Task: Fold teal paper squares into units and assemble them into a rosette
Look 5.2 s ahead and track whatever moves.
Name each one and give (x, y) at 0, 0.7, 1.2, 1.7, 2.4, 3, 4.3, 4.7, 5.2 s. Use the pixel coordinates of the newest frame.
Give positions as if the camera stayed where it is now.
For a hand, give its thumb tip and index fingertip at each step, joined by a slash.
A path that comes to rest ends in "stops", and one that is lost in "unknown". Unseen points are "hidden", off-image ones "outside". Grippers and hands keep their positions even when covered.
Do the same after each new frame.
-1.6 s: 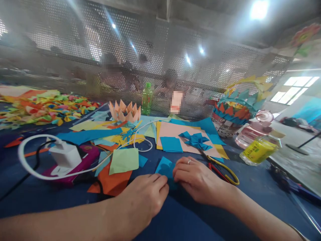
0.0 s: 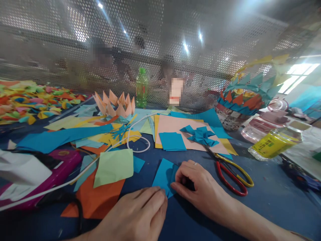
right hand: (174, 183)/(180, 187) (174, 183)/(179, 186) (181, 182)/(179, 178) (180, 188)/(176, 174) (177, 191)/(174, 171) (196, 175)/(178, 162) (184, 186)/(182, 194) (181, 195)/(183, 196) (175, 185)/(181, 189)

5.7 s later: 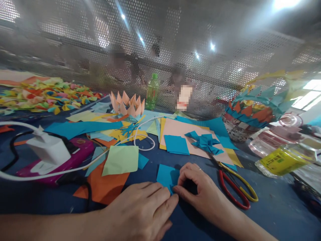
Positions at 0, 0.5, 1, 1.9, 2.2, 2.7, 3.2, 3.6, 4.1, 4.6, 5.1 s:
teal paper square: (170, 180) (171, 179) (171, 179) (171, 179) (171, 178) (171, 179) (172, 179) (171, 179) (178, 182) (178, 174) (177, 172)
left hand: (174, 213)/(177, 203) (168, 218)/(175, 205) (170, 216)/(176, 204) (172, 212)/(177, 205) (174, 213)/(180, 203) (176, 210)/(179, 202) (173, 216)/(177, 205) (172, 216)/(178, 205) (173, 214)/(178, 202) (170, 215)/(180, 199) (169, 212)/(174, 198)
right hand: (176, 186)/(182, 190) (181, 186)/(178, 173) (182, 178)/(184, 185) (183, 185)/(184, 181) (180, 188)/(182, 179) (186, 189)/(182, 176) (188, 176)/(179, 167) (185, 171)/(180, 166) (193, 180)/(185, 181) (196, 175)/(180, 171) (193, 176)/(178, 171)

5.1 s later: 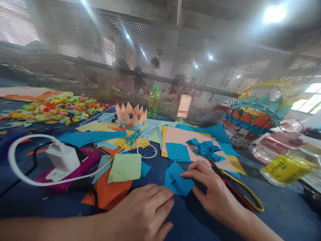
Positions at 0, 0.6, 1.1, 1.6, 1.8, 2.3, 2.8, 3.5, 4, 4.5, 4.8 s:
teal paper square: (179, 179) (179, 191) (178, 190) (177, 189) (177, 189) (176, 188) (177, 188) (178, 185) (180, 188) stops
left hand: (172, 219)/(176, 205) (171, 217)/(179, 202) (170, 220)/(178, 211) (169, 220)/(177, 208) (169, 221)/(178, 208) (169, 225)/(177, 208) (170, 225)/(178, 210) (176, 228)/(185, 210) (178, 228)/(180, 213) (176, 226)/(179, 214) (177, 222)/(181, 212)
right hand: (195, 184)/(180, 178) (202, 201)/(188, 203) (186, 200)/(189, 202) (186, 190)/(189, 197) (185, 189)/(188, 197) (186, 190)/(189, 198) (186, 190)/(188, 197) (185, 192)/(187, 196) (191, 193)/(188, 183) (200, 179)/(188, 176) (198, 183)/(186, 176)

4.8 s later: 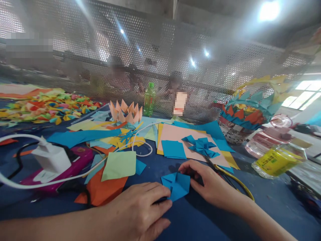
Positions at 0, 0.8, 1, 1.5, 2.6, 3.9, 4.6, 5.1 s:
teal paper square: (176, 185) (174, 190) (174, 191) (172, 196) (168, 194) (170, 192) (171, 195) (169, 195)
left hand: (170, 218)/(175, 209) (171, 211)/(173, 197) (169, 212)/(171, 202) (168, 213)/(170, 207) (169, 226)/(167, 228) (174, 234)/(172, 221) (173, 232)/(170, 224) (171, 226)/(168, 220)
right hand: (193, 179)/(180, 173) (188, 191)/(181, 197) (188, 195)/(177, 197) (191, 210)/(182, 213) (177, 199)/(179, 200) (179, 208)/(174, 186) (187, 202)/(173, 185) (179, 197)/(170, 192)

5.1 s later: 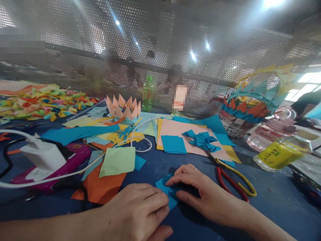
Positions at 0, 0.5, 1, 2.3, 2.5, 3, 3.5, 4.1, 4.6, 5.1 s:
left hand: (172, 221)/(168, 215) (173, 224)/(170, 217) (174, 223)/(173, 213) (178, 219)/(179, 210) (177, 220)/(178, 213) (178, 219)/(177, 212) (177, 223)/(176, 213) (176, 222)/(174, 217) (176, 224)/(173, 217) (176, 225)/(174, 217)
right hand: (179, 192)/(170, 187) (179, 196)/(177, 193) (182, 198)/(172, 194) (188, 199)/(181, 207) (189, 199)/(181, 208) (188, 198)/(180, 206) (178, 198)/(176, 192) (181, 196)/(176, 188) (182, 193)/(175, 189) (188, 184)/(177, 189)

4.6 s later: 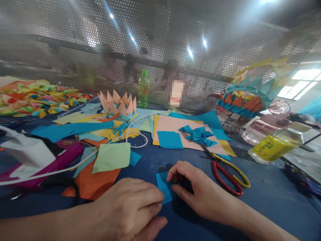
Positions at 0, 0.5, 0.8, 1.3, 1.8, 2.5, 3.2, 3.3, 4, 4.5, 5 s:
teal paper square: (166, 186) (169, 187) (169, 180) (167, 179) (168, 179) (168, 178) (168, 178) (169, 178) (171, 180) (171, 173) (170, 174)
left hand: (169, 217)/(167, 210) (169, 218)/(168, 210) (166, 209)/(171, 195) (166, 207)/(169, 199) (166, 209)/(169, 201) (169, 207)/(175, 197) (171, 211)/(172, 199) (173, 210)/(171, 198) (168, 209)/(170, 200) (166, 203)/(172, 187) (166, 200)/(170, 190)
right hand: (177, 187)/(170, 184) (183, 178)/(172, 184) (179, 181)/(176, 186) (180, 185)/(173, 189) (187, 190)/(177, 195) (188, 189)/(178, 196) (190, 193)/(174, 200) (189, 193)/(174, 198) (192, 177)/(171, 179) (182, 180)/(178, 182) (180, 181)/(174, 186)

